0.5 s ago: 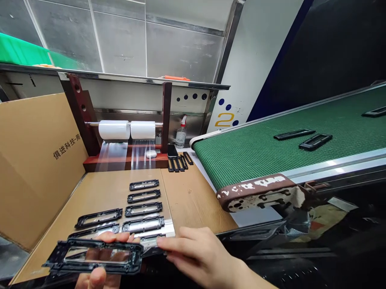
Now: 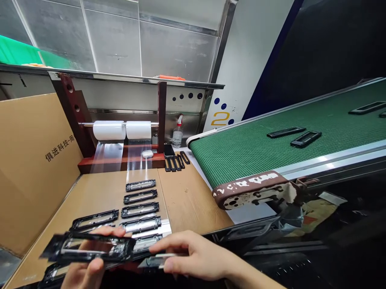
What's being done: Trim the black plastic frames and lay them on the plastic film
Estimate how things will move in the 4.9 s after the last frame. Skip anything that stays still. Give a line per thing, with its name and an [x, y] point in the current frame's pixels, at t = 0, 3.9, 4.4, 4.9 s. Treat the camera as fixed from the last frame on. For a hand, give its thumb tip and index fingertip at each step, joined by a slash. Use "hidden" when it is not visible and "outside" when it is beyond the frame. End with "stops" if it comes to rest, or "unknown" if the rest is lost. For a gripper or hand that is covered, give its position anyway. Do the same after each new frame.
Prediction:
black plastic frame: [90, 248] hidden [124, 271] [140, 243]
white utility knife: [164, 256] [181, 198] stops

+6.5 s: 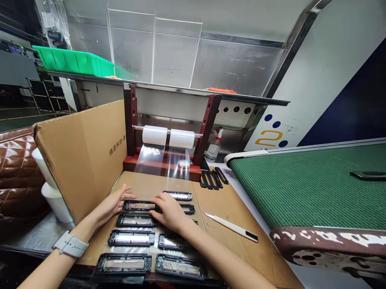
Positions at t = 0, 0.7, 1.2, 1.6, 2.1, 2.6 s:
black plastic frame: [221, 175] [222, 175] [221, 175] [217, 163] [188, 229] [187, 276]
left hand: [127, 182]/[132, 187] [138, 220]/[139, 203] unknown
right hand: [151, 212]/[149, 202] [220, 183]/[222, 181] [223, 178]/[226, 177] [219, 167]/[219, 169] [232, 248]/[226, 230] outside/[232, 271]

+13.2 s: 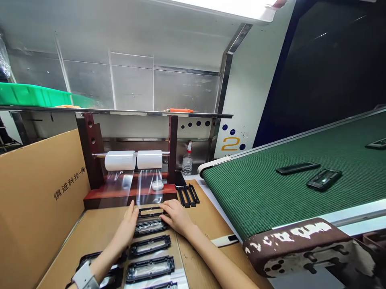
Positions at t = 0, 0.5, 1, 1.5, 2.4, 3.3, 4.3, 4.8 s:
white utility knife: [221, 241] [228, 241] [199, 239] hidden hidden hidden hidden hidden
left hand: [140, 205]/[141, 201] [153, 230]/[149, 214] [138, 247]/[144, 232] outside/[133, 278] unknown
right hand: [161, 216]/[159, 206] [202, 229]/[192, 220] [208, 244]/[200, 239] outside outside [149, 279]/[140, 273] [177, 253]/[168, 247] [154, 253]/[146, 250]

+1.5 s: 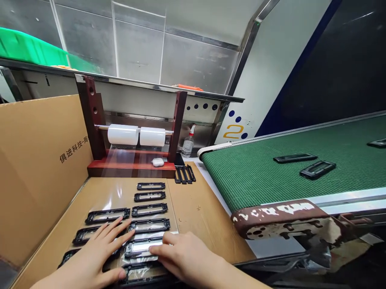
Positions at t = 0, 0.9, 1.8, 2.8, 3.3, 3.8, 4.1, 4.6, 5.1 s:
white utility knife: hidden hidden hidden hidden hidden [176, 212] [176, 198] [180, 193] [182, 188]
right hand: [159, 260]/[150, 252] [184, 255]/[174, 249] [149, 233]/[142, 228] [174, 216]/[166, 211] [154, 215]/[147, 213] [186, 214]/[182, 212] [186, 200]/[180, 199] [156, 199]/[150, 197] [189, 189]/[183, 189]

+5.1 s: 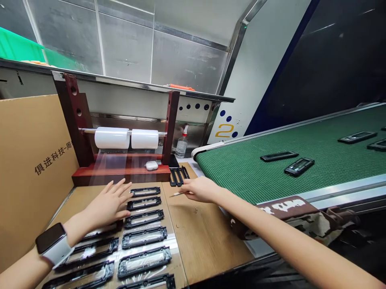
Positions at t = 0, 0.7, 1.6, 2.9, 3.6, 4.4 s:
left hand: [130, 212]/[132, 195] [130, 205]/[133, 190] [62, 270]/[79, 239] [46, 283]/[66, 246] [50, 278]/[69, 243] [62, 247]/[77, 226]
right hand: [185, 193]/[179, 193] [150, 193]/[145, 192] [129, 249]/[116, 244] [117, 258]/[105, 255] [118, 250]/[107, 251] [89, 238]/[81, 236]

